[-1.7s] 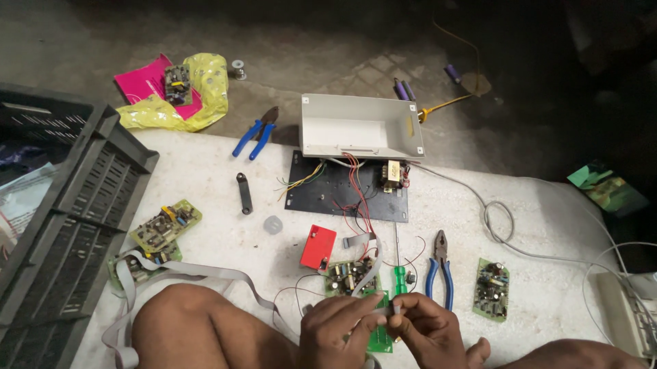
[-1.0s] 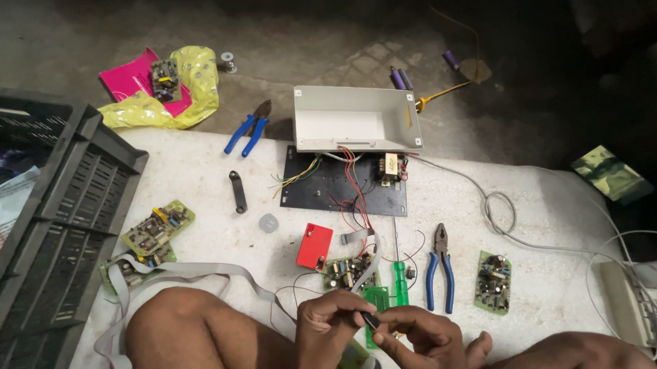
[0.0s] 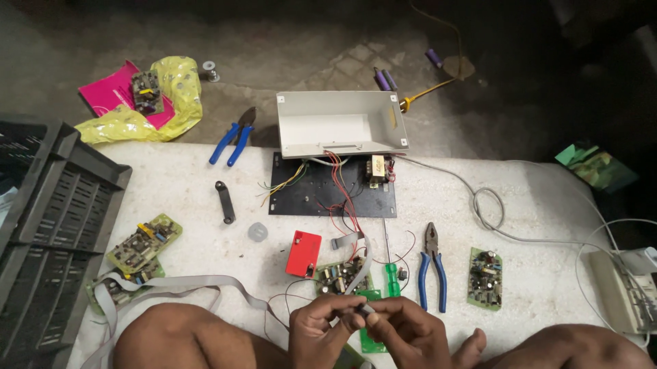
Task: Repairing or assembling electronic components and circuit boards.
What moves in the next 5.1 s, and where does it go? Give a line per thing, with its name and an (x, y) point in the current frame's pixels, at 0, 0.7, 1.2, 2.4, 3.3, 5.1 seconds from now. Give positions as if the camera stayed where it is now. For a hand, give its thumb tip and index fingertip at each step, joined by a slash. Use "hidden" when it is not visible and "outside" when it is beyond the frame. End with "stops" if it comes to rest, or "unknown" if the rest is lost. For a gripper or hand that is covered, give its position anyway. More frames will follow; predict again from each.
long grey ribbon cable with black connector: (197, 281) (196, 285) (197, 284) (223, 308) (195, 288) (291, 273)
left hand: (361, 319)/(360, 302) (357, 310)/(362, 304) (362, 313)/(361, 287) (358, 307)/(351, 310) (297, 285)/(297, 269) unknown
right hand: (374, 319)/(370, 311) (373, 316)/(372, 307) (378, 301)/(376, 294) (456, 264)/(452, 259) (528, 266)/(519, 270) (508, 259)/(497, 242)

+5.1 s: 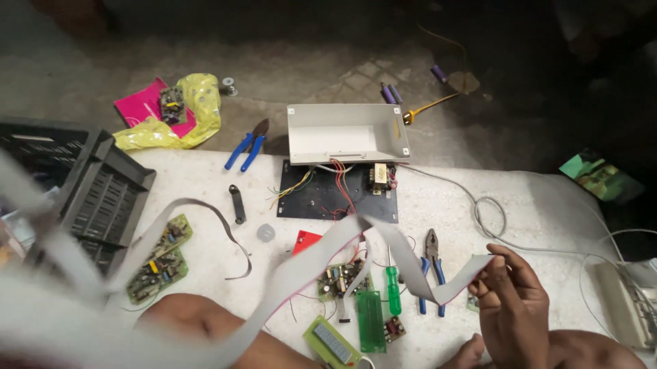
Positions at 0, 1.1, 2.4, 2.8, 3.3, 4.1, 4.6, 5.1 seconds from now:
long grey ribbon cable with black connector: (293, 272) (275, 237) (267, 238) (268, 238) stops
right hand: (498, 263)/(488, 247) (418, 284)/(414, 273) (370, 311)/(368, 294) stops

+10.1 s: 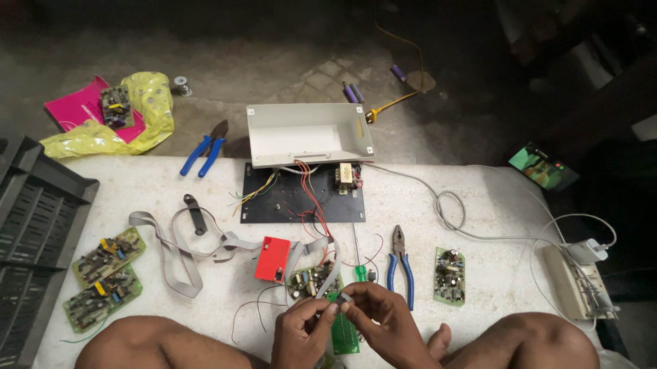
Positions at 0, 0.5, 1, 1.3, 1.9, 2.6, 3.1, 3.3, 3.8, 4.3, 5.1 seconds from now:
left hand: (333, 307)/(333, 306) (333, 306)/(334, 307) (335, 307)/(333, 307) (336, 307)/(334, 308) (335, 305)/(336, 306) (336, 309)/(333, 310) (328, 311)/(325, 298) (323, 310)/(318, 292) (332, 324)/(324, 293) (324, 332)/(327, 315) (335, 306)/(333, 289)
right hand: (345, 307)/(342, 297) (345, 307)/(343, 296) (347, 312)/(346, 295) (348, 311)/(347, 293) (347, 308)/(346, 284) (347, 316)/(346, 288) (371, 294)/(373, 268) (386, 284)/(390, 257) (371, 302)/(371, 275) (352, 320)/(352, 291) (352, 297)/(351, 280)

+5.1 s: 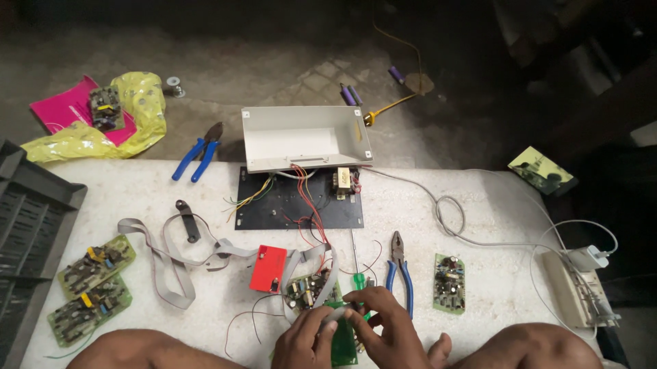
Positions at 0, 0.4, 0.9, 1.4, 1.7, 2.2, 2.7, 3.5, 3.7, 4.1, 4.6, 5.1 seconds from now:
left hand: (331, 325)/(329, 307) (323, 320)/(329, 311) (323, 320)/(330, 313) (327, 316)/(330, 299) (328, 316)/(324, 303) (326, 310)/(318, 297) (326, 313)/(320, 314) (319, 314)/(311, 321) (321, 317)/(314, 323) (320, 316)/(315, 322) (322, 323)/(320, 329) (321, 322)/(323, 316)
right hand: (349, 317)/(348, 299) (347, 315)/(346, 302) (346, 313)/(346, 305) (353, 304)/(354, 297) (368, 292)/(368, 284) (380, 282)/(378, 276) (376, 281)/(373, 277) (372, 283)/(369, 281) (373, 285)/(370, 282) (371, 284)/(368, 281) stops

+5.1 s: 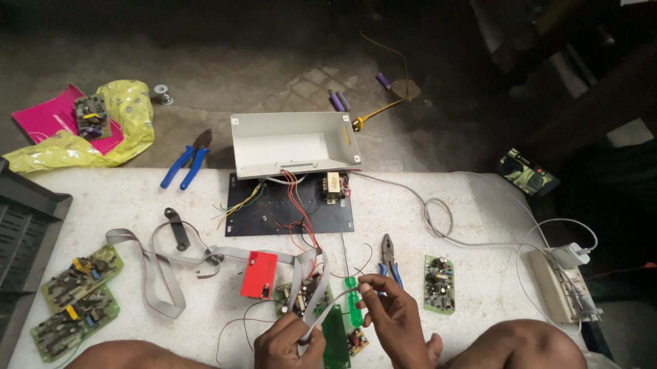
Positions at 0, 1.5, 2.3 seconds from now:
left hand: (313, 329)/(315, 323) (311, 326)/(300, 335) (322, 334)/(314, 335)

